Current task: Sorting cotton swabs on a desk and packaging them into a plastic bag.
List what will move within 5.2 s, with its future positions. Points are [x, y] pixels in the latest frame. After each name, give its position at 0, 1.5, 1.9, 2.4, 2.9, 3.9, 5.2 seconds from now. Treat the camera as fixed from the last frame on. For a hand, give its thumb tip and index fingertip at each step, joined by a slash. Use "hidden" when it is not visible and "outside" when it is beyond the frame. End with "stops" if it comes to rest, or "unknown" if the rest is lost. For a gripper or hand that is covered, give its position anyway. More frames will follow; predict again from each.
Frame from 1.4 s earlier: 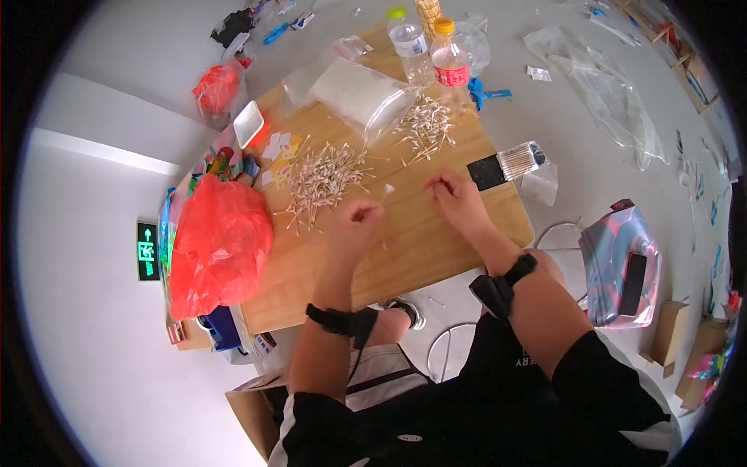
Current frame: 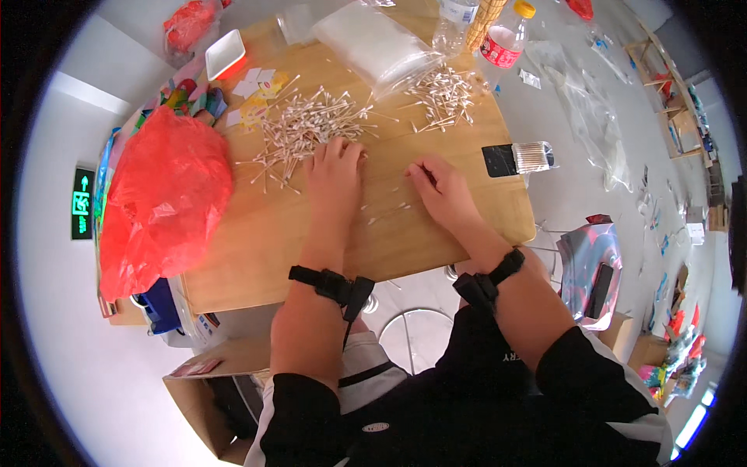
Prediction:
left hand: [362, 161]/[361, 151] [303, 162]/[296, 142] [304, 154]/[302, 145] [294, 139]/[300, 138] [385, 183]/[382, 169] [313, 160]/[302, 162] [322, 154]/[315, 150]
right hand: [413, 171]/[415, 170] [397, 196]/[398, 191] [398, 194]/[403, 192] [402, 189]/[403, 186] [408, 177]/[408, 168] [412, 171]/[399, 165] [400, 186]/[394, 172]

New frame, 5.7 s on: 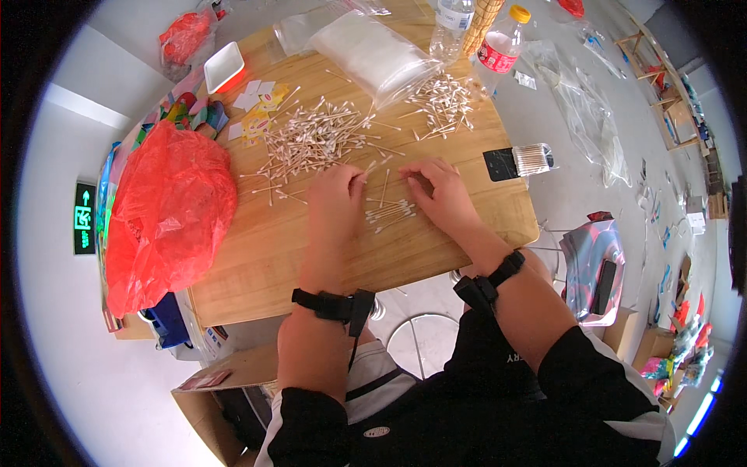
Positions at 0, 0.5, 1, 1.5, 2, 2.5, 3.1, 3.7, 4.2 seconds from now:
row of wooden cotton swabs: [390, 211] [390, 210] [392, 212] [392, 212] [382, 213] [382, 221] [381, 231] [397, 210] [397, 209]
left hand: [364, 177]/[358, 176] [354, 176]/[353, 173] [372, 185]/[367, 180] [353, 178]/[348, 177] [363, 185]/[367, 188] [340, 191]/[348, 190] [337, 198]/[345, 196] [386, 217]/[383, 188] [395, 225]/[391, 192]
right hand: [414, 180]/[407, 172] [407, 195]/[397, 183] [407, 186]/[402, 176] [422, 175]/[415, 169] [395, 204]/[390, 177] unknown

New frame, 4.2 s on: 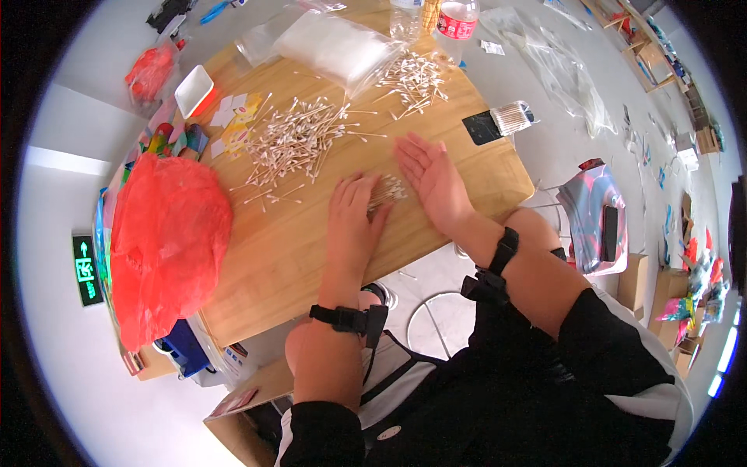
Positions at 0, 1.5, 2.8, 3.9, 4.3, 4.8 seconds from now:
left hand: [388, 208]/[378, 175] [311, 201]/[319, 169] [350, 192]/[345, 184] [363, 220]/[357, 215] [360, 215]/[357, 212] [367, 213]/[367, 206]
right hand: [440, 141]/[408, 134] [373, 188]/[373, 142] [393, 194]/[378, 155] [390, 197]/[377, 160] [391, 192]/[377, 162] [396, 172]/[383, 152]

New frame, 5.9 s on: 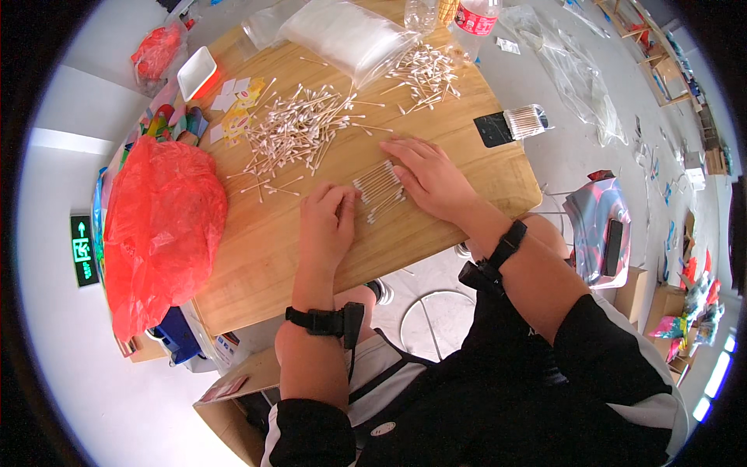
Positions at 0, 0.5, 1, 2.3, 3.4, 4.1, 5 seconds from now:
left hand: [351, 198]/[355, 196] [352, 196]/[355, 196] [335, 189]/[340, 187] [388, 209]/[370, 156] [334, 182]/[347, 145] [361, 189]/[362, 151] [316, 188]/[328, 152]
right hand: [399, 169]/[389, 144] [399, 169]/[388, 146] [399, 170]/[387, 147] [417, 148]/[397, 133] [401, 173]/[396, 138] [399, 206]/[393, 146] [396, 164]/[385, 132]

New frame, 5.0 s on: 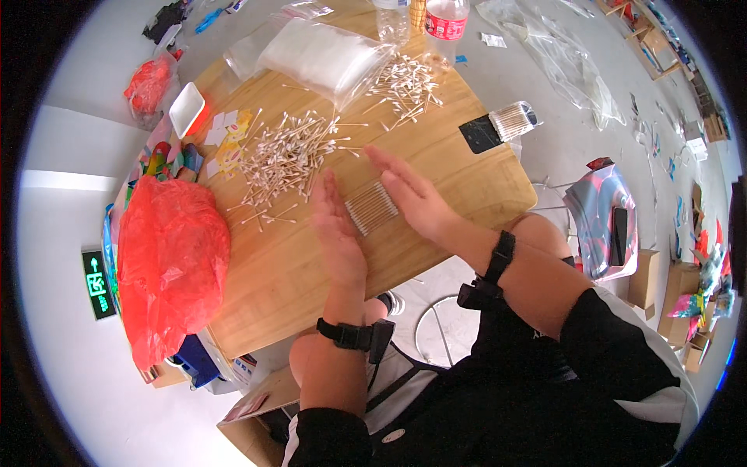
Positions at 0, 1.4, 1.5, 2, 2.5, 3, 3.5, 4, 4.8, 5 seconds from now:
small clear plastic bag of cotton swabs: [514, 120] [514, 120] [514, 120] [514, 120] [517, 119] [498, 122] [493, 128] [497, 128] [491, 129] [490, 129]
row of wooden cotton swabs: [372, 208] [379, 194] [380, 194] [382, 196] [392, 194] [461, 144] [484, 133] [493, 129] hidden hidden
left hand: [310, 214]/[320, 175] [403, 219]/[371, 178] [404, 220]/[371, 178] [406, 228]/[377, 187] [430, 223]/[383, 178] [496, 175]/[452, 129] [520, 161]/[475, 117] [518, 148]/[477, 111] [471, 110]/[479, 88] [475, 108]/[482, 86]
right hand: [385, 182]/[373, 150] [417, 252]/[396, 211] [417, 253]/[396, 211] [409, 254]/[393, 211] [523, 136]/[520, 124] [511, 104]/[500, 97] [507, 107]/[500, 102] stops

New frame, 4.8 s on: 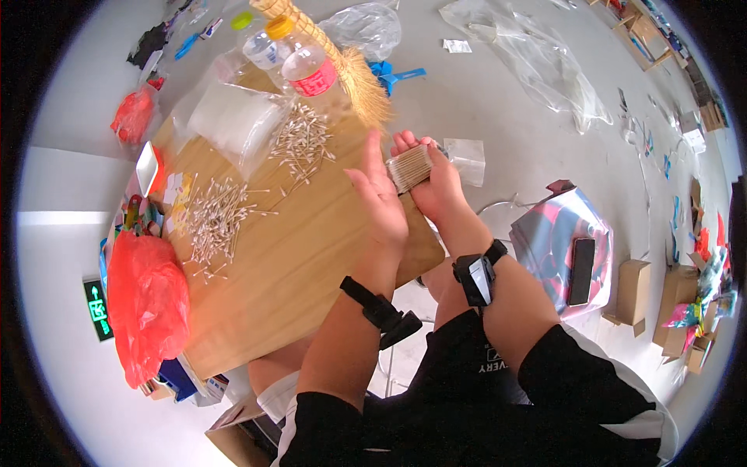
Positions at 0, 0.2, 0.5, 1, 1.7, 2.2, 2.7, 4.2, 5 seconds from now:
small clear plastic bag of cotton swabs: [413, 166] [412, 166] [416, 165] [438, 158] [443, 209] outside outside [245, 439] outside
left hand: [346, 172]/[380, 130] [349, 169]/[383, 127] [338, 187]/[360, 145] [375, 158]/[400, 131] [408, 312]/[380, 275] outside outside [267, 462]/[242, 440] outside
right hand: [432, 141]/[423, 141] [430, 142]/[421, 140] [422, 143]/[411, 141] [436, 148]/[425, 143] [449, 217]/[426, 197] outside outside unknown

